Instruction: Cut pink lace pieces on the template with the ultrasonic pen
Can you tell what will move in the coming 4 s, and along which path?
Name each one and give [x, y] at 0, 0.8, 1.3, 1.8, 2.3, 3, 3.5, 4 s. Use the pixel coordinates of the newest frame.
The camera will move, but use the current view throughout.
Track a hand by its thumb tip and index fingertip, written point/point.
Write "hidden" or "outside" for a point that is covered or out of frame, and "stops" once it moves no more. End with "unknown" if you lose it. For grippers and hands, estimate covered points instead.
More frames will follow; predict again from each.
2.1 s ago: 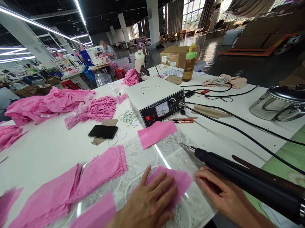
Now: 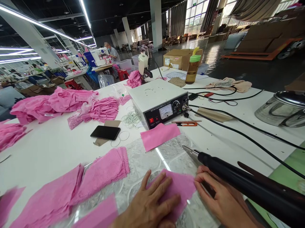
black ultrasonic pen: [248, 182] [248, 182] [248, 182] [248, 182] [248, 182] [248, 182] [252, 161] [277, 184]
left hand: [175, 227]/[180, 197] [177, 227]/[182, 193] [173, 224]/[181, 195] [172, 225]/[180, 197] [188, 224]/[195, 195] [186, 225]/[194, 198] [188, 224]/[192, 199] [190, 227]/[193, 200]
right hand: [196, 180]/[198, 185] [194, 179]/[196, 177] [200, 183]/[195, 177] [207, 189]/[199, 181] [212, 197]/[201, 189] unknown

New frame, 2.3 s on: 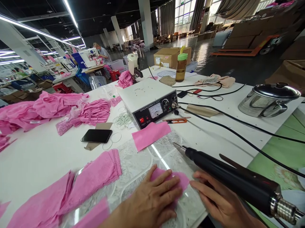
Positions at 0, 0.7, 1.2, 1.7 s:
black ultrasonic pen: [231, 176] [231, 176] [230, 152] [253, 171]

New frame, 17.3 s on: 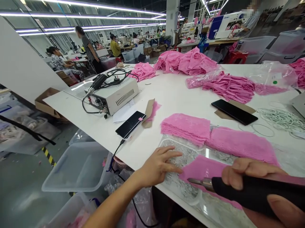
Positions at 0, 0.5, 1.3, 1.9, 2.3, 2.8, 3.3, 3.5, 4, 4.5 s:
black ultrasonic pen: hidden [242, 187] [247, 178] [242, 177] [296, 165] outside outside [304, 161] outside hidden
left hand: [165, 164]/[182, 173] [165, 166]/[183, 175] [166, 164]/[180, 176] [167, 166]/[180, 176] [167, 166]/[184, 170] [199, 173]/[206, 171] [197, 174]/[203, 171] [197, 175]/[202, 171] [192, 172]/[202, 167] [222, 189]/[226, 184]

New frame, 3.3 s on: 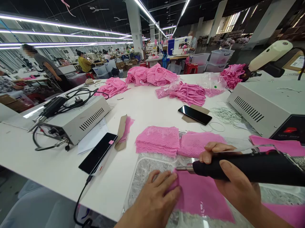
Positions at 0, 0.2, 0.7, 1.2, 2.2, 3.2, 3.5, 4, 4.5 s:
black ultrasonic pen: [243, 167] [241, 166] [296, 171] outside outside outside outside outside hidden
left hand: [176, 197]/[182, 190] [176, 198]/[181, 189] [172, 194]/[180, 185] [200, 208]/[202, 199] [238, 207]/[227, 188] [241, 211]/[227, 187] [235, 208]/[226, 186] [219, 200]/[214, 187] [209, 203]/[205, 185]
right hand: [217, 157]/[215, 153] [216, 156]/[214, 153] [265, 160]/[257, 155] outside/[302, 164] outside/[303, 155] [301, 160]/[292, 156] [301, 159]/[298, 157] outside unknown

